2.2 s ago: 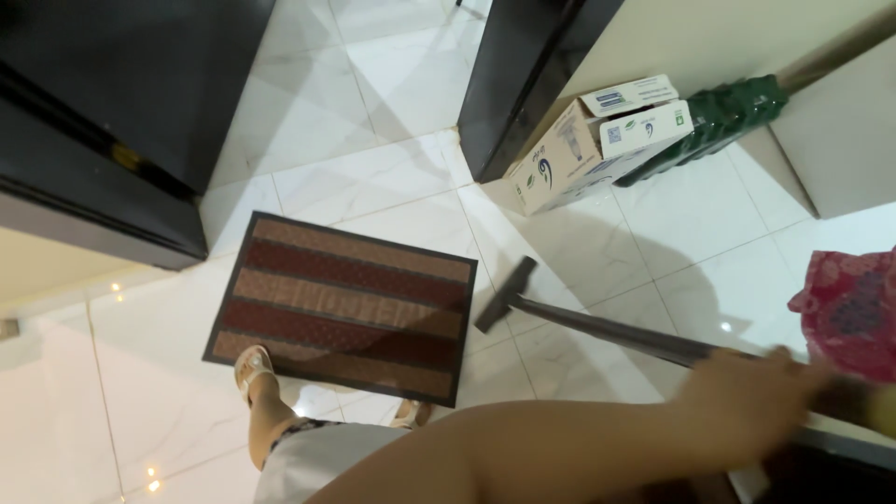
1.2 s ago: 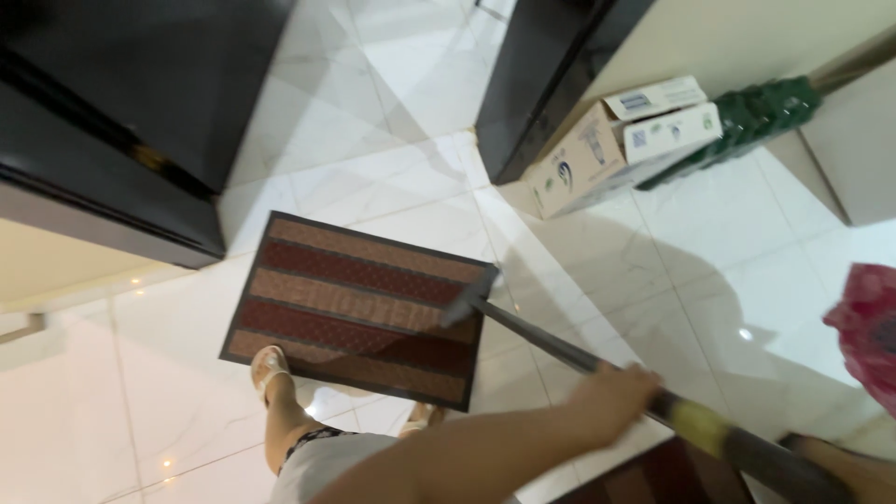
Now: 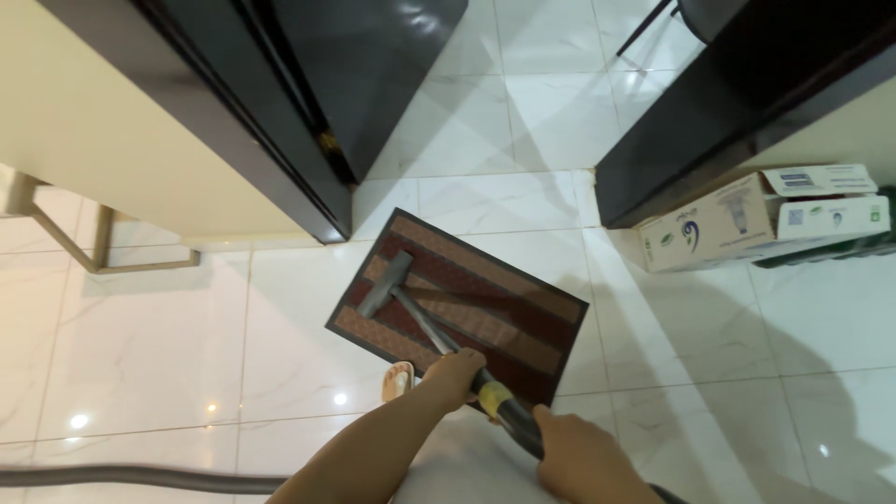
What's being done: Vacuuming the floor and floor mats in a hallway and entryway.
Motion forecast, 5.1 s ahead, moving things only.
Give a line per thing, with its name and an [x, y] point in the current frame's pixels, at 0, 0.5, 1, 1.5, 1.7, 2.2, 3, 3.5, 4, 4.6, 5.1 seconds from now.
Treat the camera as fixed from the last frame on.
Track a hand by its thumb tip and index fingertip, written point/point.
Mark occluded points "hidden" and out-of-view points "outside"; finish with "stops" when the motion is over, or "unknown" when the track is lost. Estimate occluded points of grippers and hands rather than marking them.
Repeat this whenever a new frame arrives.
vacuum cleaner wand with floor nozzle: [442, 342] [402, 323] [414, 306] [523, 344] [548, 363] [488, 309] [478, 320] [430, 357] [421, 350] [406, 330] [341, 293]
left hand: [470, 398]/[481, 364] [442, 378]/[453, 345] [458, 351]/[471, 322] [543, 396]/[557, 357] [568, 422]/[588, 378] [507, 350]/[512, 310] [549, 382]/[554, 341] [479, 387]/[485, 366] [469, 383]/[482, 362] [462, 364]/[479, 342] [404, 339]/[410, 306]
right hand: [555, 457]/[542, 421] [489, 438]/[493, 404] [518, 444]/[533, 408] [614, 477]/[619, 424] [668, 493]/[667, 462] [578, 421]/[580, 375] [676, 469]/[678, 425] [556, 455]/[546, 424] [542, 453]/[537, 427] [526, 415]/[520, 395] [489, 366]/[464, 336]

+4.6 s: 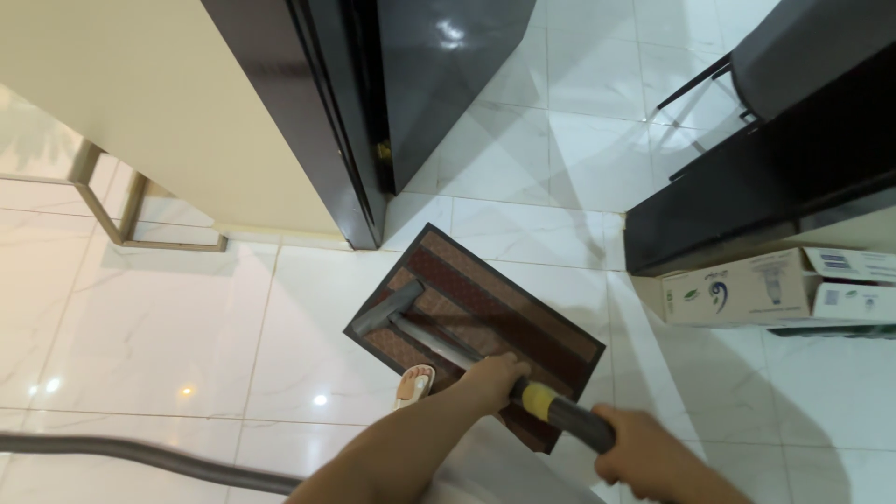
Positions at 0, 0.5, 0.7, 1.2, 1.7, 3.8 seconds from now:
vacuum cleaner wand with floor nozzle: [462, 358] [416, 317] [435, 321] [529, 377] [486, 317] [617, 441]
left hand: [506, 397]/[525, 377] [464, 369]/[475, 337] [476, 383]/[491, 349] [569, 444]/[597, 421] [502, 373]/[515, 347] outside
right hand: [599, 469]/[588, 446] [584, 420]/[551, 383] [588, 429]/[558, 390] outside/[655, 473] [587, 439]/[578, 398] outside

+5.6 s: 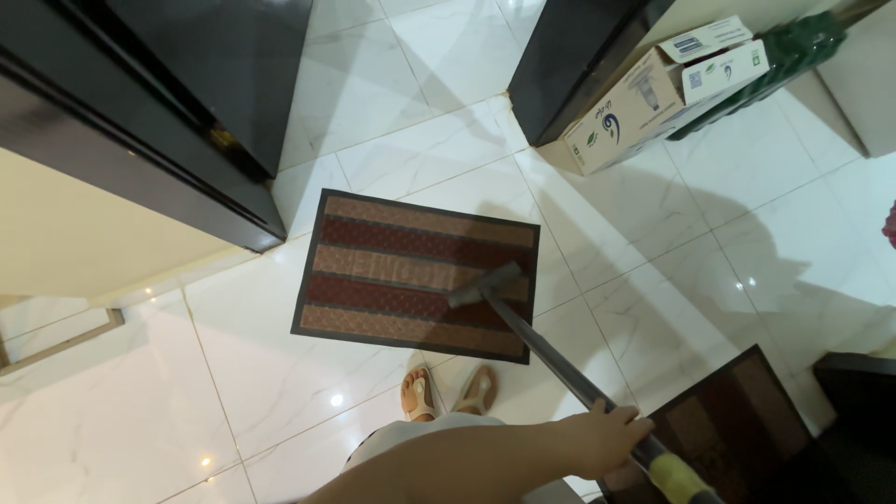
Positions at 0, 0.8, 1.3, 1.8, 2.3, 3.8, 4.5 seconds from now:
vacuum cleaner wand with floor nozzle: [581, 385] [661, 442] [676, 354] [649, 348] [583, 336] [461, 91] [364, 21]
left hand: [624, 464]/[650, 425] outside [647, 441]/[699, 409] [644, 421]/[681, 387] [605, 391]/[624, 354] [458, 111]/[464, 88] [363, 50]/[365, 26]

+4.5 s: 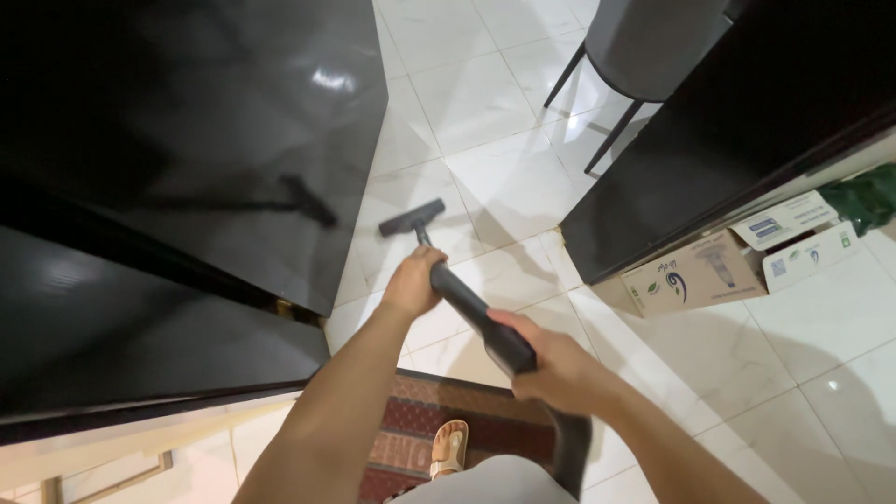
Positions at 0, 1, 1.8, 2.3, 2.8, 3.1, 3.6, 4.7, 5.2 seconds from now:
vacuum cleaner wand with floor nozzle: [451, 287] [460, 354] [564, 406] [598, 372] [595, 363] [693, 491] [709, 491] outside outside
left hand: [442, 285]/[447, 264] [453, 367]/[451, 333] [566, 420]/[569, 391] [594, 374]/[599, 358] [571, 360]/[591, 335] [679, 490]/[707, 467] [662, 462]/[696, 445] outside/[703, 497] outside
right hand: [521, 397]/[493, 316] [593, 460]/[534, 383] outside/[660, 483] outside/[666, 450] outside/[655, 439] outside outside outside outside

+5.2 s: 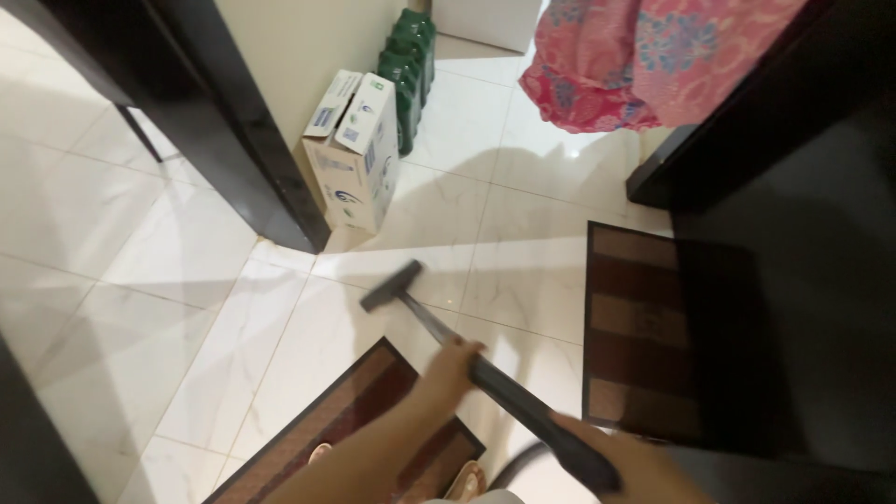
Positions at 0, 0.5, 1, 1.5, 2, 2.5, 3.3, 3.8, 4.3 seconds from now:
vacuum cleaner wand with floor nozzle: [483, 374] [513, 365] [466, 302] [482, 280] [452, 268] [394, 250] [411, 440] outside outside
left hand: [481, 385]/[482, 349] [515, 378]/[523, 340] [465, 384]/[468, 327] [460, 368]/[470, 314] [448, 286]/[440, 251] [393, 268]/[410, 237] [398, 452]/[429, 426] outside outside

